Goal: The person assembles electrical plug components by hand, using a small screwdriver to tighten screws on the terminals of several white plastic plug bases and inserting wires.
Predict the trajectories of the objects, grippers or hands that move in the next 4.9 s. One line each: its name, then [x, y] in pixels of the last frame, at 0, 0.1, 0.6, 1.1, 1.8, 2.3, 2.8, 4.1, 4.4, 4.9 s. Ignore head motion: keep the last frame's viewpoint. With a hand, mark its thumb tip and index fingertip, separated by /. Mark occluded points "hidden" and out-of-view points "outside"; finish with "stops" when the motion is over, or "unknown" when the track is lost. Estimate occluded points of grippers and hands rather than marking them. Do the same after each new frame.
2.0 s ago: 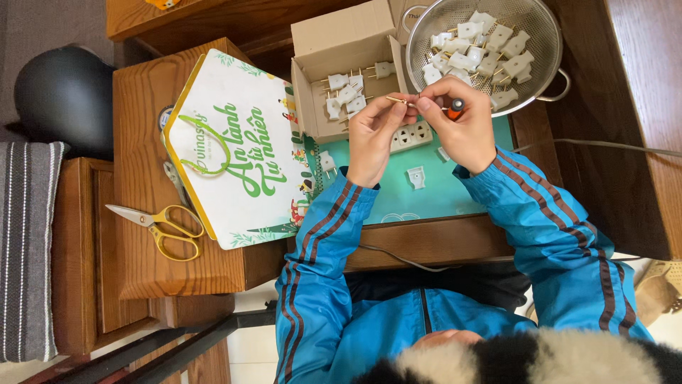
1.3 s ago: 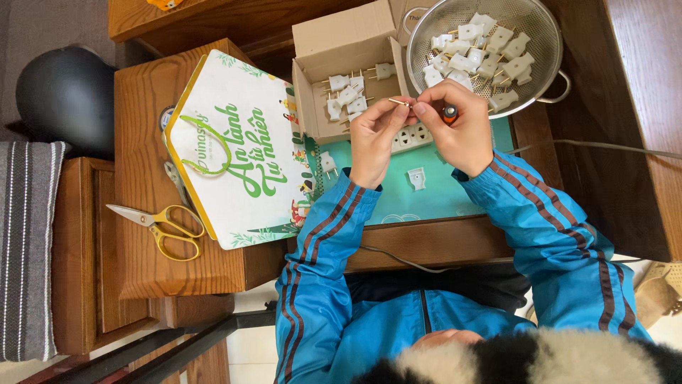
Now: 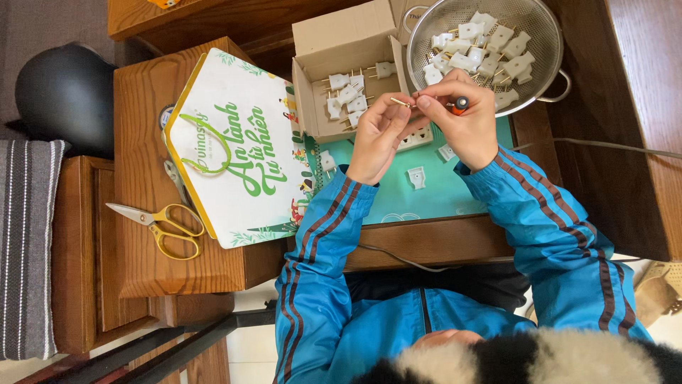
orange screwdriver: [458, 108] [457, 109] [476, 92] [510, 88] [474, 101] [477, 102] [479, 90] [474, 89] [472, 86] [466, 88]
brass plug pin: [402, 102] [401, 102] [392, 97] [380, 93] [394, 98] [401, 100] [405, 100] [407, 100] [406, 99] [402, 97]
dark electrical cable: [559, 139] [560, 138] [555, 134] [571, 145] [559, 138] [560, 140] [566, 143] [575, 144] stops
left hand: [408, 110]/[414, 105] [406, 110]/[413, 105] [398, 105]/[406, 100] [385, 100]/[395, 95] [399, 106]/[407, 99] [405, 108]/[412, 100] [410, 110]/[417, 102] [410, 110]/[417, 101] [408, 108]/[415, 99] [406, 107]/[412, 97]
right hand: [418, 96]/[418, 93] [418, 97]/[417, 93] [455, 75]/[441, 71] [567, 71]/[521, 59] [491, 92]/[490, 86] [487, 104]/[499, 72] [500, 73]/[506, 64] [464, 85]/[494, 75] [482, 71]/[488, 63] [464, 81]/[489, 74]

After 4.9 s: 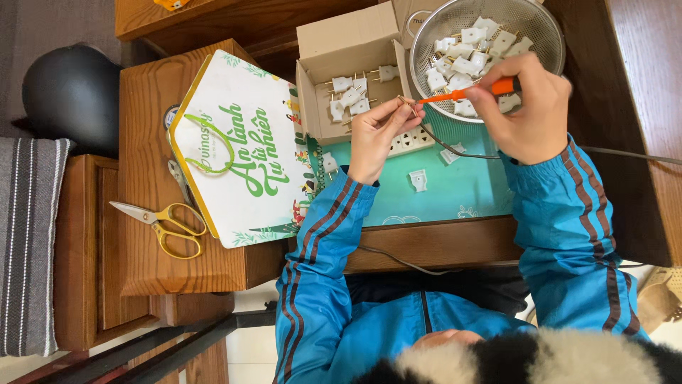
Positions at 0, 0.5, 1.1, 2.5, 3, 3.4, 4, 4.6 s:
orange screwdriver: [469, 93] [469, 94] [466, 97] [464, 99] [464, 98] [465, 99] [474, 48] [466, 80]
brass plug pin: [405, 100] [405, 100] [400, 99] [402, 101] [398, 100] [399, 100] [389, 94] [395, 100]
dark electrical cable: [578, 147] [578, 148] [575, 148] [594, 153] [607, 152] [602, 152] [580, 149] [559, 141]
left hand: [408, 110]/[415, 100] [407, 110]/[413, 98] [402, 108]/[405, 96] [404, 111]/[404, 98] [401, 109]/[403, 98] [403, 110]/[402, 97] [392, 102]/[395, 90] [398, 105]/[402, 94]
right hand: [466, 86]/[491, 79] [466, 87]/[496, 84] [463, 94]/[479, 88] [460, 99]/[478, 93] [462, 105]/[476, 90] [462, 102]/[475, 92] [492, 64]/[473, 59] [455, 76]/[452, 78]

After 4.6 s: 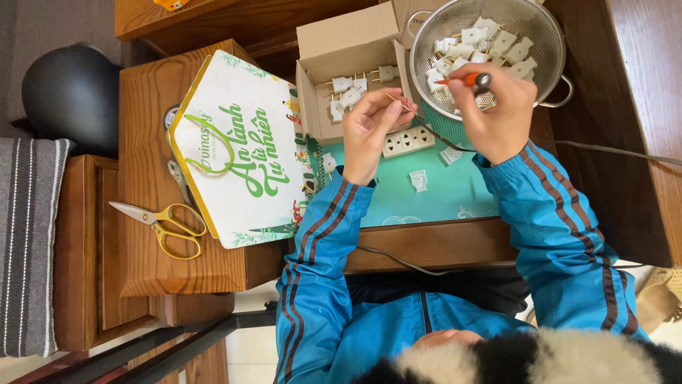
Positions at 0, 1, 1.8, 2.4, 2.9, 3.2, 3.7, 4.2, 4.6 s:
orange screwdriver: [467, 80] [442, 121] [446, 122] [448, 120] [441, 125] [439, 125] [439, 127] [446, 114] [455, 107]
brass plug pin: [395, 100] [397, 102] [398, 102] [398, 105] [393, 113] [391, 116] [395, 112] [400, 111] [400, 99]
left hand: [399, 105]/[403, 94] [407, 107]/[403, 91] [406, 108]/[401, 86] [407, 111]/[404, 91] [410, 111]/[408, 102] [409, 110]/[408, 103] [403, 106]/[404, 106] [398, 104]/[400, 104] [371, 110]/[374, 107]
right hand: [455, 76]/[453, 79] [418, 107]/[418, 105] [425, 105]/[425, 103] [424, 102]/[423, 101] [422, 108]/[417, 107] [421, 108]/[415, 107] [418, 111]/[415, 108] [420, 109]/[420, 109] [427, 95]/[433, 104]

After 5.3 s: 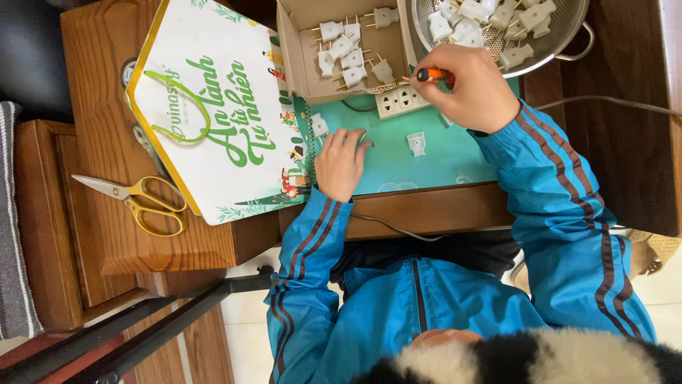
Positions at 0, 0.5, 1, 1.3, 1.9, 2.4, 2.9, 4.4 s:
orange screwdriver: [437, 75] [433, 78] [424, 124] [422, 133] [461, 66] [492, 29] [468, 37] [452, 59]
brass plug pin: [382, 87] [383, 88] [395, 104] [402, 113] [417, 132] stops
brass plug pin: hidden hidden hidden [378, 82] [396, 66] [372, 51] [369, 50] [369, 58]
dark electrical cable: [565, 100] [565, 101] [577, 122] [582, 130] [615, 113] stops
left hand: [369, 142]/[361, 135] [362, 135]/[360, 138] [370, 99]/[371, 88] [389, 82]/[387, 73] [411, 74]/[404, 53] [383, 61]/[379, 40] [378, 56]/[373, 40] [373, 63]/[375, 49]
right hand: [413, 80]/[419, 79] [414, 85]/[427, 84] [417, 132]/[418, 127] [416, 143]/[421, 135] [433, 60]/[422, 56] [501, 21]/[496, 16] [485, 30]/[485, 20] [467, 57]/[475, 49]

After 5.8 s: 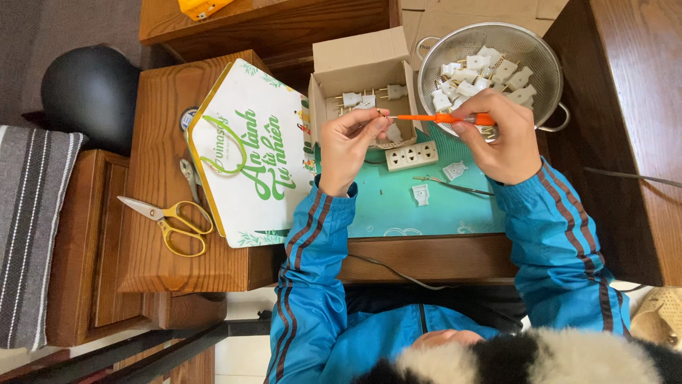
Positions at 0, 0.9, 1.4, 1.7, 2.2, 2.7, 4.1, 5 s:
orange screwdriver: [445, 118] [449, 113] [442, 116] [443, 116] [446, 116] [448, 117] [531, 83] [480, 150]
brass plug pin: [383, 115] [385, 108] [379, 105] [381, 107] [380, 108] [381, 111] [359, 92] [362, 94]
left hand: [386, 120]/[385, 111] [387, 113]/[387, 105] [381, 111]/[382, 103] [383, 111]/[382, 101] [384, 113]/[383, 102] [386, 114]/[387, 107] [365, 96]/[372, 97] [366, 101]/[368, 93]
right hand: [453, 119]/[456, 114] [462, 108]/[464, 97] [468, 110]/[456, 103] [466, 108]/[456, 105] [457, 114]/[464, 102] [461, 112]/[472, 100] [530, 65]/[513, 71] [433, 169]/[438, 164]

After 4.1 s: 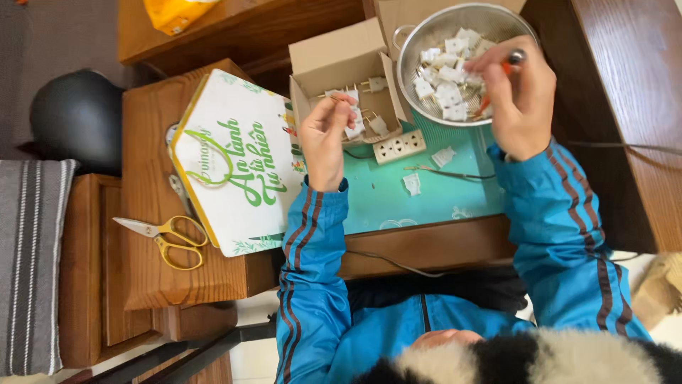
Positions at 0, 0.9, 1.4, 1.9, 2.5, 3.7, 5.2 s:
orange screwdriver: [499, 77] [470, 146] [418, 147] [420, 130] [423, 135] [432, 134] [434, 135]
brass plug pin: [412, 169] [412, 169] [398, 154] [385, 141] hidden hidden hidden
brass plug pin: [339, 99] [342, 101] [355, 110] [377, 117] [377, 116] [391, 122] [400, 123]
dark electrical cable: [578, 144] [568, 152] [561, 155] [551, 146] stops
left hand: [344, 102]/[352, 103] [346, 107]/[348, 99] [357, 114]/[359, 107] [383, 119]/[385, 112] [385, 123]/[391, 116] [397, 128]/[405, 123] [405, 130]/[411, 124]
right hand: [495, 60]/[482, 67] [426, 167]/[430, 163] [414, 157]/[413, 148] [406, 137]/[403, 133] [408, 136]/[403, 134] [414, 132]/[411, 132] [416, 130]/[414, 128]

